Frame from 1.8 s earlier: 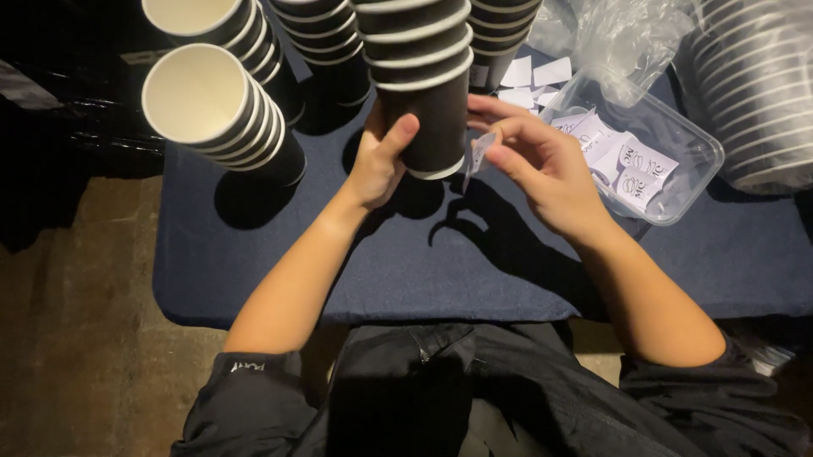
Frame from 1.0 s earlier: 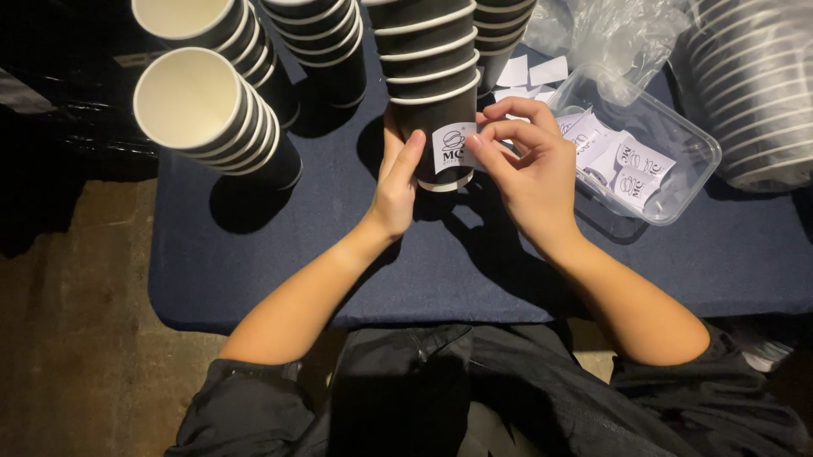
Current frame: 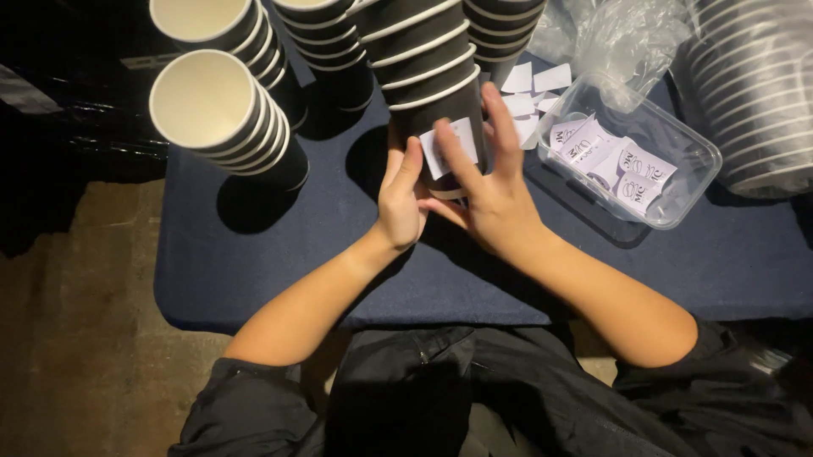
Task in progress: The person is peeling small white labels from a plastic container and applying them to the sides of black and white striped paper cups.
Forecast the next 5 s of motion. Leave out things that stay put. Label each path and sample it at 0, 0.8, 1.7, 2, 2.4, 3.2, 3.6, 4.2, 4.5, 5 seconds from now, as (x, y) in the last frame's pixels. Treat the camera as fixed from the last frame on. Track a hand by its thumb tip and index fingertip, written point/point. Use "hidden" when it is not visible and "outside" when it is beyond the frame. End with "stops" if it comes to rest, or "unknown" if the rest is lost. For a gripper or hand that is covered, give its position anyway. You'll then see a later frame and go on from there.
stack of black paper cups: (424, 79) (426, 79) (516, 126) (534, 136) (563, 122) (446, 108) (444, 95) (418, 88) stops
black paper cup: (442, 140) (441, 141) (457, 173) (449, 189) (329, 132) (455, 60) (456, 53) (419, 63) stops
white logo label: (448, 149) (452, 147) (470, 202) (449, 215) hidden hidden hidden hidden hidden hidden
white logo label: hidden hidden hidden hidden hidden hidden hidden hidden (483, 177) (465, 155)
left hand: (413, 140)/(413, 99) (390, 149)/(439, 103) (492, 215)/(468, 118) (475, 241)/(473, 166) (390, 129)/(326, 64) (472, 171)/(400, 70) (461, 167)/(402, 75) (469, 172)/(450, 158) (478, 196)/(488, 192) (465, 184)/(473, 174)
right hand: (417, 197)/(440, 129) (426, 186)/(427, 139) (485, 178)/(528, 101) (497, 212)/(500, 136) (495, 190)/(496, 95) (575, 111)/(583, 92) (604, 151)/(608, 139) (582, 111)/(567, 80) (491, 167)/(488, 143) (477, 183)/(476, 179)

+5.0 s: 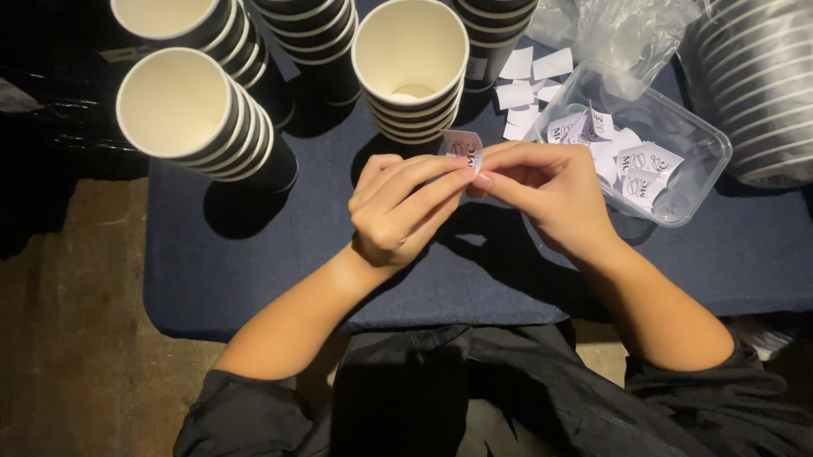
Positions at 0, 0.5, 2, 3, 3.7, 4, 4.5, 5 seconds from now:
left hand: (464, 184)/(473, 174) (459, 182)/(472, 172) (459, 183)/(472, 171) (460, 181)/(472, 169) (461, 180)/(472, 169) (462, 182)/(474, 169) (478, 179)/(479, 169) (466, 161)/(464, 160)
right hand: (476, 180)/(475, 175) (474, 176)/(474, 171) (473, 174)/(471, 166) (474, 174)/(472, 165) (475, 175)/(472, 167) (474, 174)/(474, 167) (479, 174)/(485, 173) (495, 162)/(499, 158)

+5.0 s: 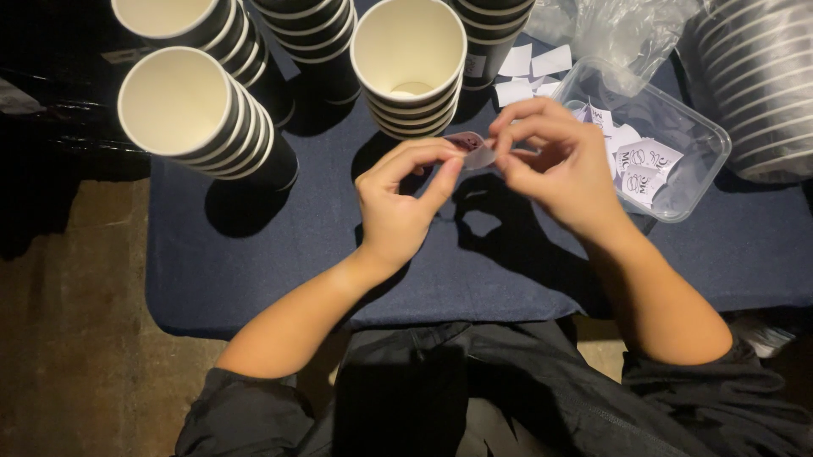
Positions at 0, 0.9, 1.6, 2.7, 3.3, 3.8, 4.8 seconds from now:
stack of black paper cups: (409, 76) (409, 76) (405, 74) (423, 84) (436, 94) (435, 94) (406, 79)
black paper cup: (408, 51) (408, 51) (388, 9) (412, 13) (426, 21) (424, 20) (362, 13)
black paper cup: hidden (411, 150) (419, 138) (435, 150) (444, 155) (445, 155) (435, 140)
white logo label: (465, 142) (475, 181) (515, 132) (470, 173) (463, 163) (462, 161) (439, 147)
white label backing paper: (480, 157) (514, 95) (514, 95) (514, 95) (514, 95) (514, 95) hidden
left hand: (464, 158)/(462, 157) (467, 193)/(476, 198) (431, 127)/(403, 88) (420, 126)/(422, 91) (427, 130)/(428, 92) (426, 132)/(429, 93) (389, 126)/(435, 98)
right hand: (493, 160)/(496, 155) (486, 187)/(488, 192) (525, 123)/(518, 130) (479, 165)/(485, 171) (476, 156)/(483, 158) (475, 153)/(482, 156) (412, 209)/(431, 137)

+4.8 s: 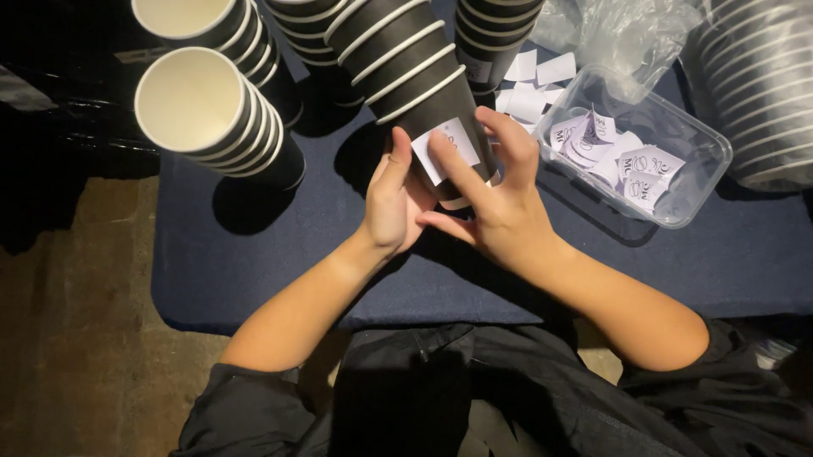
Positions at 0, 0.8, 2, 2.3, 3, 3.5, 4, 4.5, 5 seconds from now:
stack of black paper cups: (414, 84) (413, 78) (558, 91) (582, 90) (440, 110) (433, 71) (435, 65) stops
black paper cup: (373, 19) (377, 20) (629, 46) (591, 78) hidden hidden hidden hidden hidden
black paper cup: (441, 143) (439, 142) (462, 197) (381, 103) (443, 85) (436, 30) stops
white logo label: (445, 150) (451, 152) (470, 215) hidden hidden hidden hidden hidden hidden
white logo label: hidden hidden hidden hidden hidden hidden (489, 134) (472, 138) (466, 132)
left hand: (396, 129)/(442, 103) (371, 140)/(447, 101) (478, 222)/(478, 124) (436, 116)/(334, 55) (468, 170)/(390, 68) (449, 135)/(387, 59) (467, 171)/(465, 155) (466, 165)/(465, 160) (465, 160)/(469, 156)
right hand: (416, 210)/(437, 141) (432, 184)/(409, 164) (537, 143)/(553, 94) (516, 140)/(562, 120) (453, 179)/(463, 102) (623, 134)/(596, 119) (546, 147)/(511, 131) (497, 129)/(516, 103) (475, 161)/(476, 154)

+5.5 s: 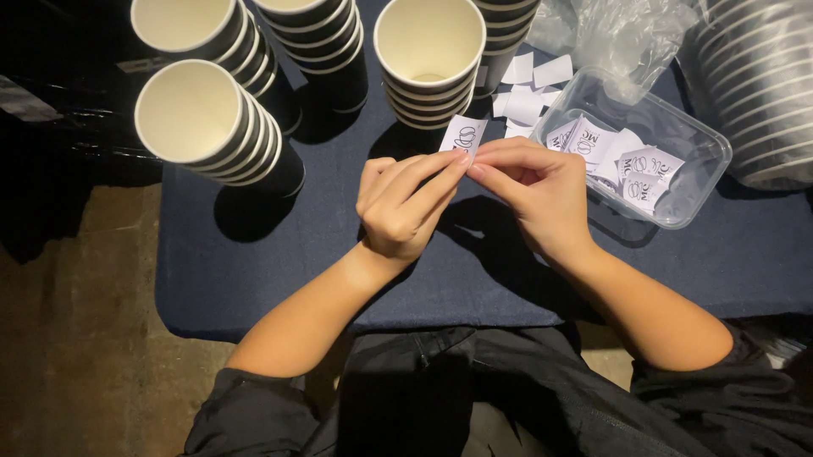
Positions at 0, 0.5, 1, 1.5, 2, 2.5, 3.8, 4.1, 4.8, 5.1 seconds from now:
stack of black paper cups: (429, 70) (429, 70) (429, 70) (429, 70) (429, 70) (429, 70) (426, 78) (425, 83) (438, 87) (440, 89)
black paper cup: (429, 41) (429, 41) (429, 41) (429, 41) (429, 41) (429, 41) (430, 43) (420, 26) (430, 26) (430, 28)
black paper cup: (423, 133) (423, 133) (423, 133) (423, 133) (423, 133) (423, 133) (419, 140) (428, 143) (447, 153) (448, 157)
white logo label: (462, 137) (461, 137) (460, 136) (468, 140) (468, 142) (479, 152) (512, 122) (465, 162) stops
white label backing paper: hidden hidden hidden hidden hidden (528, 138) (603, 109) stops
left hand: (456, 174)/(469, 159) (455, 173)/(470, 159) (457, 172)/(469, 157) (469, 172)/(468, 166) (472, 173)/(470, 170) (451, 159)/(449, 170) (450, 142)/(374, 74) (438, 133)/(403, 91) (419, 134)/(421, 94) (424, 138)/(419, 93)
right hand: (467, 168)/(469, 158) (466, 169)/(466, 160) (469, 167)/(469, 160) (470, 172)/(476, 166) (479, 175)/(482, 167) (578, 140)/(557, 132) (520, 122)/(513, 127) (475, 161)/(480, 172) (477, 153)/(484, 162) (476, 153)/(483, 161)

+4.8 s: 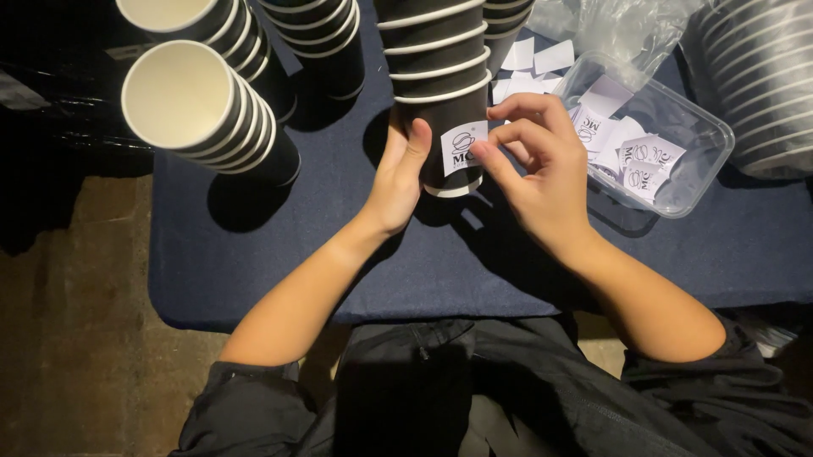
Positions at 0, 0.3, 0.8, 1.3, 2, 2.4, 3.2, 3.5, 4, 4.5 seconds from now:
stack of black paper cups: (437, 74) (439, 76) (441, 87) (412, 73) (412, 78) (401, 63) (505, 110) (586, 66) (463, 146) (444, 145)
black paper cup: (428, 9) (428, 11) (431, 18) (382, 3) (390, 6) outside (534, 81) (679, 22) (463, 144) (446, 136)
black paper cup: (446, 142) (447, 146) (450, 150) (429, 134) (429, 148) (420, 133) (448, 163) (444, 148) (331, 108) (344, 107)
white logo label: (464, 147) (463, 147) (460, 154) (430, 141) (447, 147) (426, 140) hidden hidden (374, 137) (397, 165)
left hand: (417, 122)/(419, 81) (422, 126)/(417, 80) (418, 132)/(426, 94) (390, 122)/(420, 108) (384, 139)/(396, 94) (420, 116)/(405, 81) (483, 199)/(460, 96) (474, 177)/(454, 89) (364, 159)/(297, 130) (383, 171)/(308, 118)
right hand: (476, 142)/(483, 152) (475, 143)/(482, 150) (452, 155)/(505, 142) (417, 177)/(451, 112) (440, 185)/(440, 128) (439, 189)/(402, 152) (469, 145)/(533, 45) (587, 61)/(626, 12) (441, 205)/(488, 76) (423, 209)/(453, 77)

